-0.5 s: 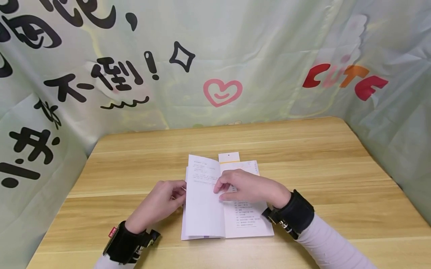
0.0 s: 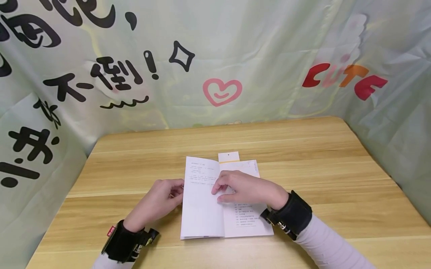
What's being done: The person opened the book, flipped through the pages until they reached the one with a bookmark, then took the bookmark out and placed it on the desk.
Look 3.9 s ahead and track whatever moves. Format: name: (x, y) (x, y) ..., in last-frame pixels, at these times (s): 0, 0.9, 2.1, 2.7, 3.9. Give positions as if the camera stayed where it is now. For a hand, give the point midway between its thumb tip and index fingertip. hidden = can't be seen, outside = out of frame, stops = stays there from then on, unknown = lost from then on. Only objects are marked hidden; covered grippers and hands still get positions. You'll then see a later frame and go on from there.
left hand: (190, 196) (185, 181) (187, 187) (200, 196) (205, 203)

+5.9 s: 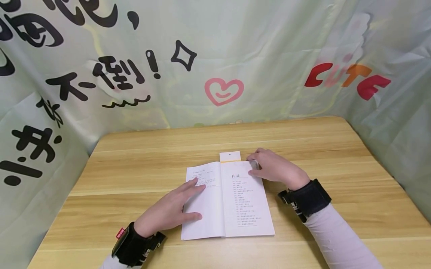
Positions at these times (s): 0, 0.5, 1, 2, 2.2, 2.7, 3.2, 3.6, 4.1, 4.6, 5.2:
right hand: (252, 167) (252, 168) (253, 170) (249, 168) (248, 169) (243, 170) (242, 172) (240, 181) (234, 188) (230, 192) (227, 194)

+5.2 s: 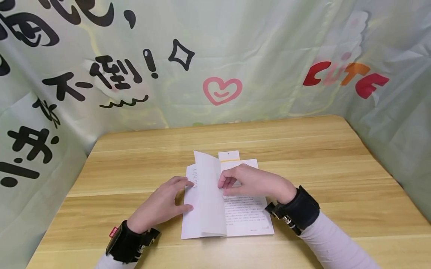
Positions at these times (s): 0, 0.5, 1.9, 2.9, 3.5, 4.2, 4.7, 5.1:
left hand: (196, 198) (192, 195) (191, 184) (203, 202) stops
right hand: (226, 194) (223, 195) (217, 202) (216, 202) (223, 193) (239, 176) (247, 166) (249, 166)

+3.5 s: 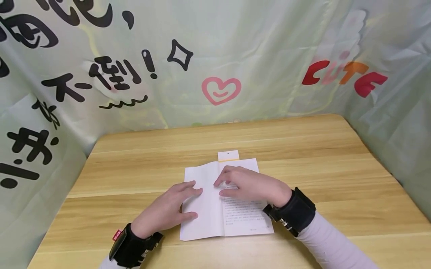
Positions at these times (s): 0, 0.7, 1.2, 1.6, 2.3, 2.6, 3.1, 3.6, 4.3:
right hand: (222, 192) (239, 175) (247, 166) (248, 166) (249, 166) (250, 165) (254, 165) (243, 168) (238, 171)

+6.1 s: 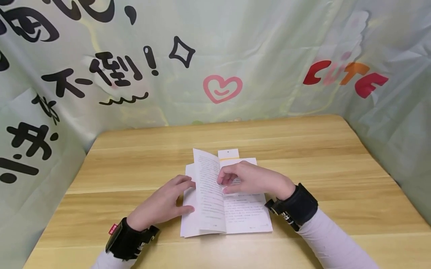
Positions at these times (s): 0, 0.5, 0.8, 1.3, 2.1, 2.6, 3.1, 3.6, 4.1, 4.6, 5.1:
left hand: (198, 199) (196, 197) (192, 194) (185, 187) (200, 193) (204, 200) stops
right hand: (226, 191) (224, 193) (222, 193) (219, 196) (216, 198) (217, 198) (217, 196) (227, 184) (242, 164) (249, 162) (249, 164)

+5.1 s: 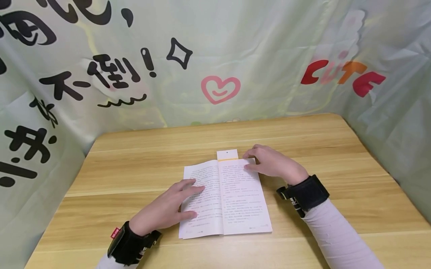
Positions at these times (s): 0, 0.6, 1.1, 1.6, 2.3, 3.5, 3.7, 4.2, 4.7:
right hand: (248, 164) (248, 163) (249, 163) (243, 164) (242, 171) (230, 187) (228, 190) (224, 193) (220, 197)

